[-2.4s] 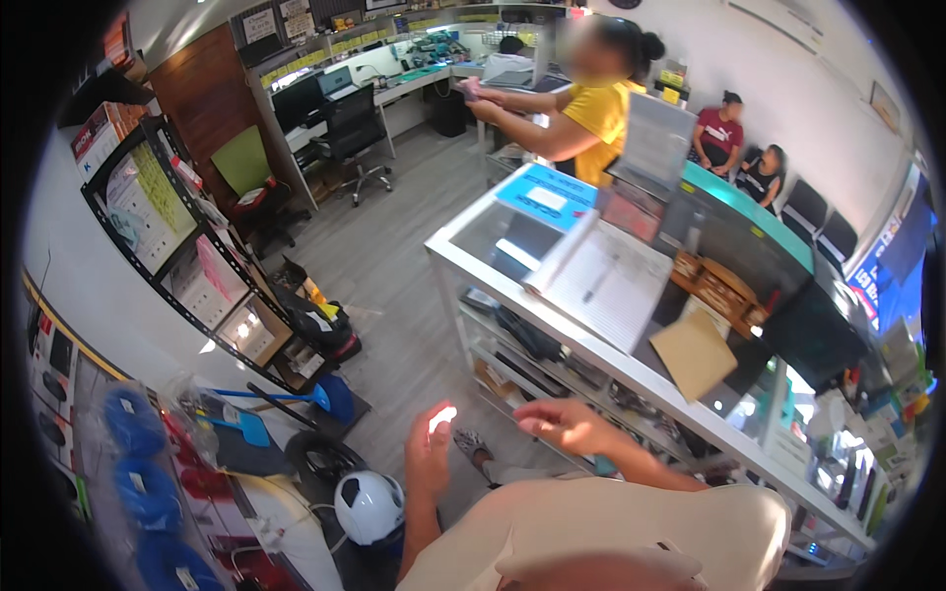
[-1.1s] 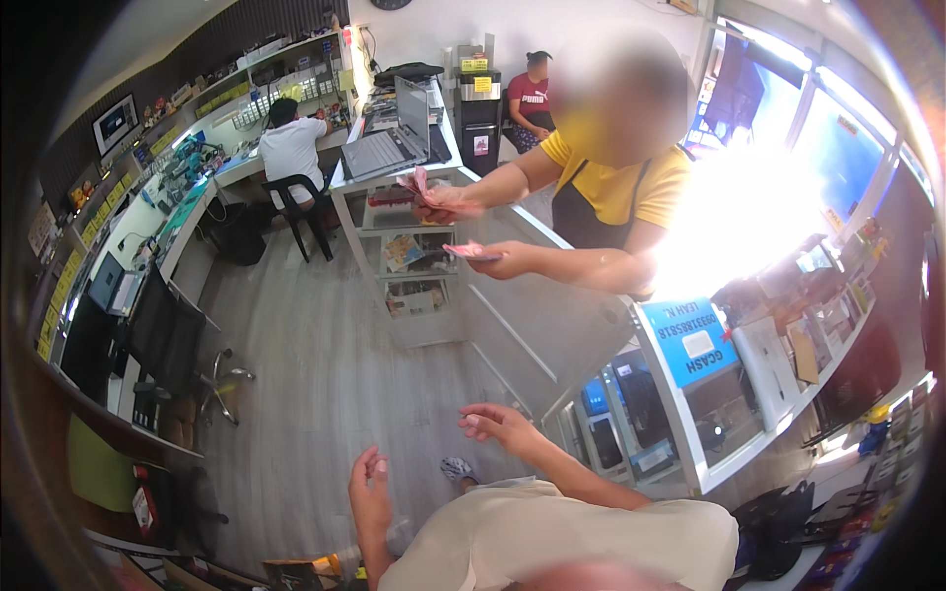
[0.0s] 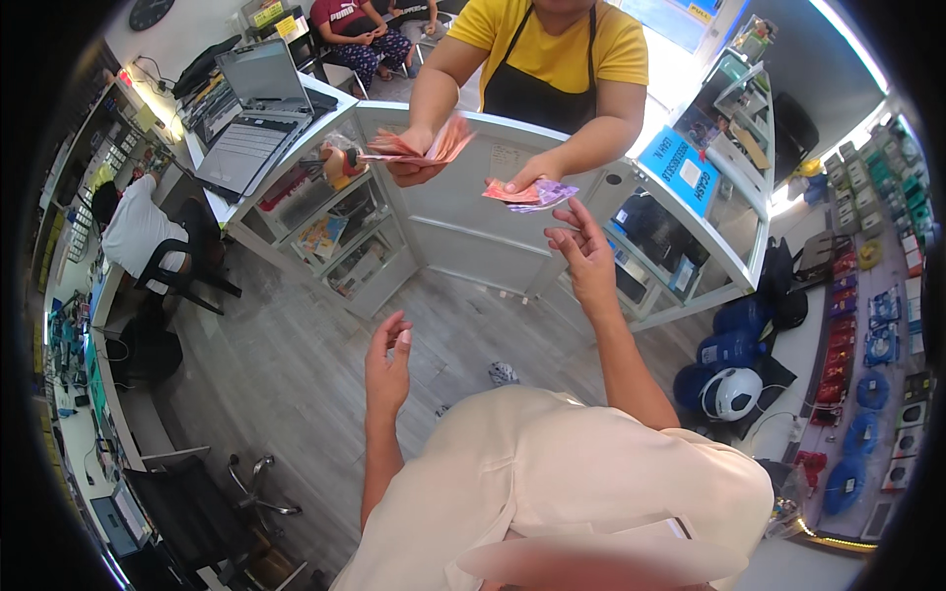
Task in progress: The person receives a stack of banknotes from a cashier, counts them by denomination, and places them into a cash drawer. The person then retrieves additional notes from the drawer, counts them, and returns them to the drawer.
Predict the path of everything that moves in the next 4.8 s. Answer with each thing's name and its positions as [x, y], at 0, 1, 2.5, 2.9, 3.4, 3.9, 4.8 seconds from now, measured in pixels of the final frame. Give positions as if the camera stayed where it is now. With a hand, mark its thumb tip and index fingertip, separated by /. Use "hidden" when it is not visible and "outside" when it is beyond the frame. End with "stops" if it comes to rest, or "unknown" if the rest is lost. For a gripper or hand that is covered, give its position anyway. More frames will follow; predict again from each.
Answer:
stack of purple and pink banknotes: [532, 194] [520, 183] [340, 348] [320, 360] [301, 373] [287, 383] [353, 345]
left hand: [407, 333]/[401, 315] [417, 297]/[413, 270] [343, 334]/[357, 323] [314, 347]/[332, 336] [298, 359]/[316, 345] [284, 371]/[297, 356] [330, 334]/[344, 322]
right hand: [556, 233]/[570, 201] [503, 208]/[490, 182] [372, 321]/[369, 312] [384, 271]/[370, 286] [325, 301]/[319, 300] [307, 329]/[302, 326] [354, 305]/[354, 307]

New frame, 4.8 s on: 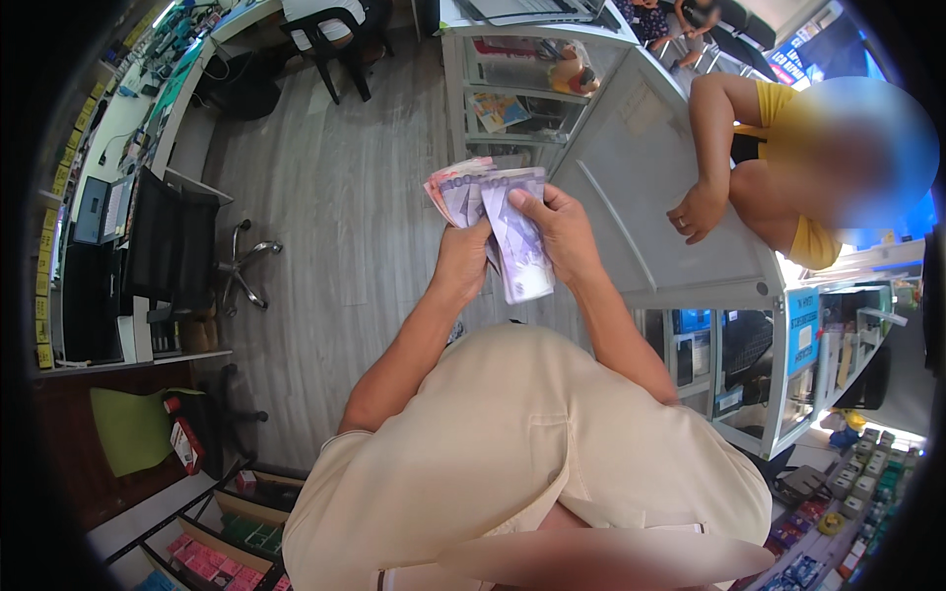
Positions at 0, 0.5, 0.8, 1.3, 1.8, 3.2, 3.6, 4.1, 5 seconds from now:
stack of purple and pink banknotes: [500, 222] [494, 217] [458, 216] [415, 218] [411, 211] [481, 218] [449, 214] stops
left hand: [490, 194]/[502, 196] [482, 202]/[490, 201] [450, 203]/[460, 199] [410, 205]/[421, 196] [410, 200]/[425, 196] [470, 199]/[474, 185] [452, 198]/[472, 197] [426, 199]/[452, 194] [417, 202]/[437, 195]
right hand: [531, 191]/[523, 192] [526, 185]/[516, 187] [499, 194]/[491, 195] [442, 202]/[437, 196] [468, 190]/[463, 195] [509, 196]/[495, 182] [547, 170]/[532, 167] [499, 183]/[489, 178] [481, 190]/[471, 189]

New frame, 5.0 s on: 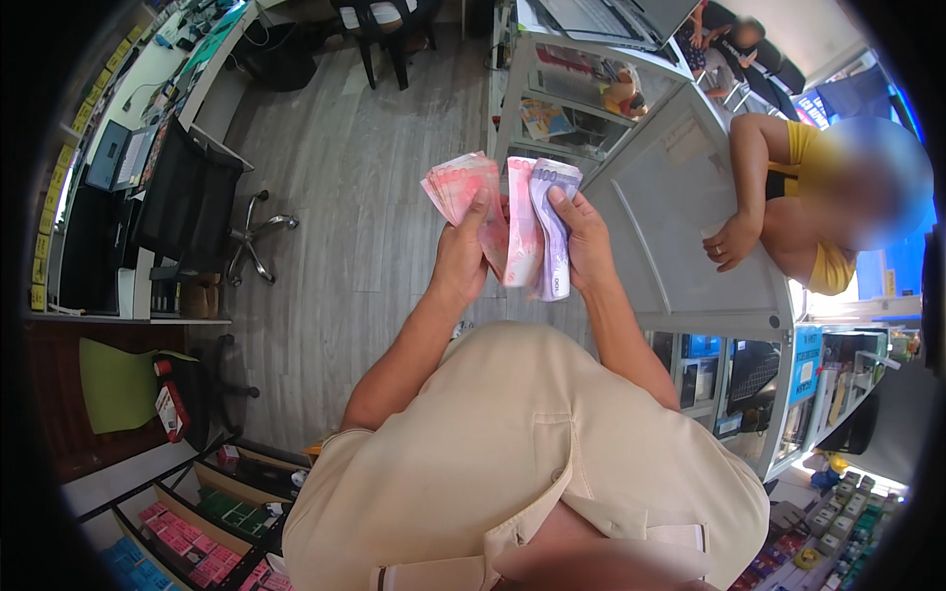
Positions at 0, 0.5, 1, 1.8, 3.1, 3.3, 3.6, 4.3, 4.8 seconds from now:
stack of purple and pink banknotes: [514, 214] [515, 213] [499, 204] [416, 184] [269, 81] [237, 86] [198, 87] [199, 67] [184, 74]
left hand: [486, 192]/[499, 189] [493, 186]/[504, 184] [477, 184]/[488, 181] [388, 174]/[406, 169] [238, 91]/[251, 92] [225, 82]/[231, 82] [196, 80]/[210, 79] [190, 68]/[194, 71] [174, 80]/[179, 82]
right hand: [550, 192]/[537, 189] [546, 186]/[529, 181] [527, 181]/[516, 176] [445, 150]/[434, 154] [265, 58]/[259, 69] [241, 68]/[238, 78] [224, 44]/[218, 54] [198, 55]/[197, 64] [182, 65]/[180, 74]

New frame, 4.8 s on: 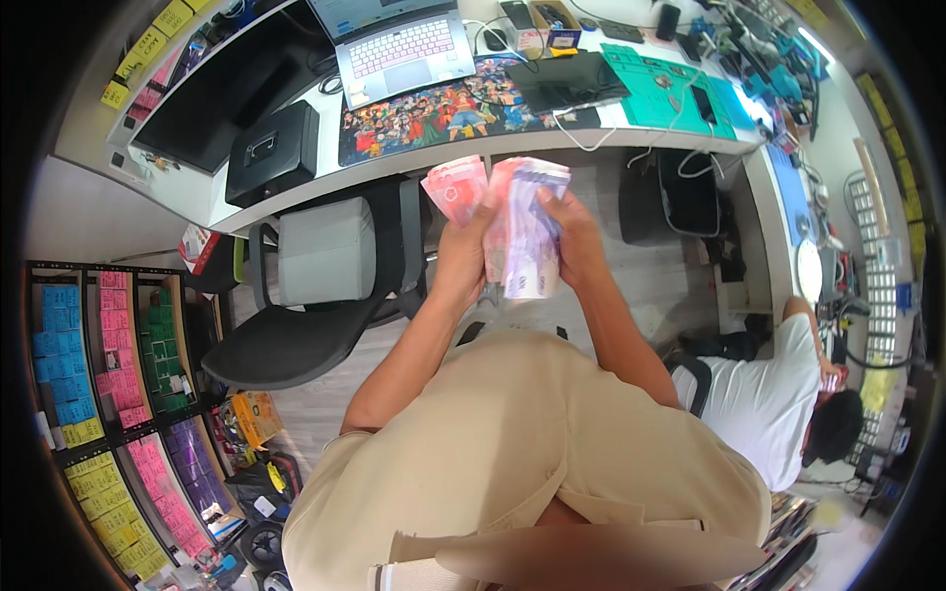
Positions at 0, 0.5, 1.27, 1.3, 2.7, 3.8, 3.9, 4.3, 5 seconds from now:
stack of purple and pink banknotes: [514, 216] [487, 127] [384, 123] [380, 124] [394, 137] [420, 140] [423, 140] [425, 146] [430, 152]
black cash box lid: [272, 152] [272, 152] [272, 152] [272, 152] [242, 93] [249, 90] stops
blue banknotes (small bunch): hidden hidden hidden hidden [239, 183] [234, 178] [214, 198] [251, 171] [257, 215]
left hand: [487, 197]/[498, 194] [465, 97]/[476, 99] [299, 172]/[305, 182] [293, 178]/[298, 189] [244, 82]/[259, 84] [221, 186]/[221, 183] [202, 200]/[204, 194] [255, 176]/[258, 175] [272, 176]/[271, 180]
right hand: [541, 192]/[524, 181] [496, 92]/[488, 96] [376, 112]/[371, 121] [373, 113]/[367, 123] [378, 125]/[381, 126] [402, 129]/[405, 133] [404, 128]/[407, 132] [405, 134]/[408, 138] [412, 136]/[415, 139]

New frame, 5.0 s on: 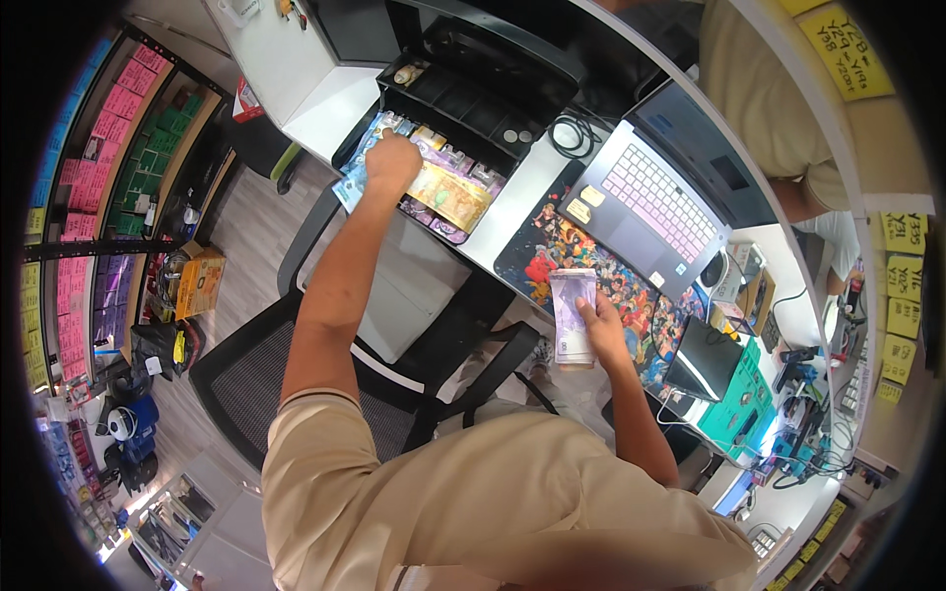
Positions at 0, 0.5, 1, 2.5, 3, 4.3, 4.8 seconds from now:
stack of purple and pink banknotes: [573, 316] [577, 324] [574, 329] [531, 229] [526, 236] stops
blue banknotes (small bunch): [352, 183] [341, 125] [337, 143] hidden hidden hidden hidden
stack of blue 1000 banknotes: [377, 136] [377, 136] [377, 136] [377, 136] [377, 136] [366, 150] [403, 152]
left hand: [407, 148]/[399, 145] [389, 131]/[407, 124] [405, 129]/[402, 122] [358, 166]/[356, 163] [371, 114]/[369, 112] [367, 135]/[366, 133] [370, 152]/[368, 157]
right hand: [580, 301]/[576, 298] [583, 309]/[579, 305] [579, 315]/[575, 309] [535, 220]/[547, 190] [406, 140]/[386, 131] [403, 142]/[386, 132] [435, 150]/[424, 138]

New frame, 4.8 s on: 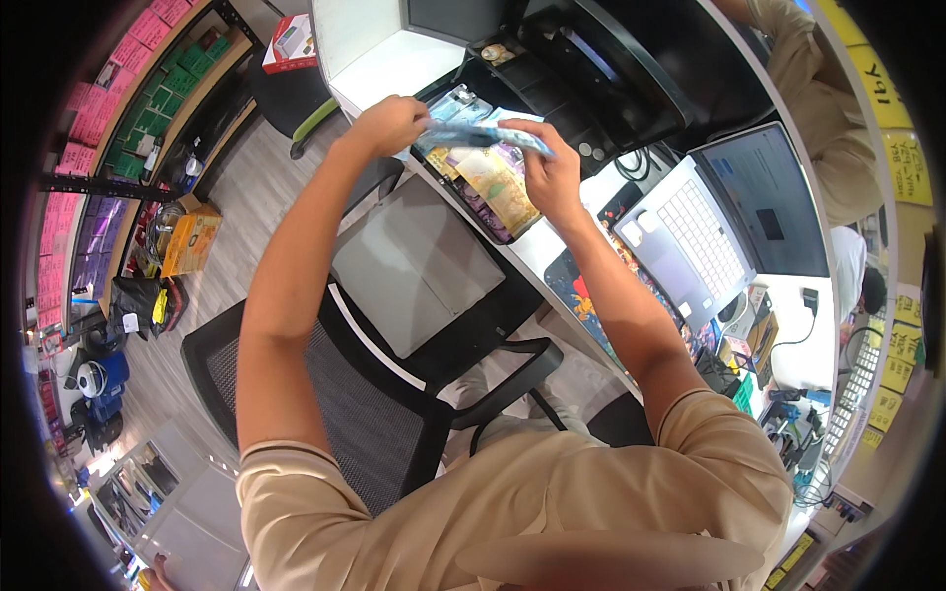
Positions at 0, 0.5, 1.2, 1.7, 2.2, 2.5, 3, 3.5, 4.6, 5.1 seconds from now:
blue banknotes (small bunch): hidden [461, 213] [477, 226] [454, 195] [444, 190] [306, 186] outside outside [181, 569] hidden
stack of blue 1000 banknotes: [480, 136] [527, 151] [527, 158] [522, 169] [498, 167] [484, 154] [481, 165] stops
left hand: [433, 128]/[426, 132] [512, 129]/[509, 137] [495, 126]/[498, 136] [448, 121]/[445, 125] [430, 121]/[436, 123] [255, 168]/[272, 164] outside outside [180, 585]/[186, 580] [181, 497]/[184, 493]
right hand: [518, 142]/[509, 126] [603, 139]/[567, 120] [538, 160]/[527, 153] [527, 160]/[517, 156] [507, 158]/[496, 153] [486, 143]/[498, 127] [540, 170]/[531, 160] [215, 446]/[206, 378] [123, 438]/[135, 431] [224, 435]/[226, 432]

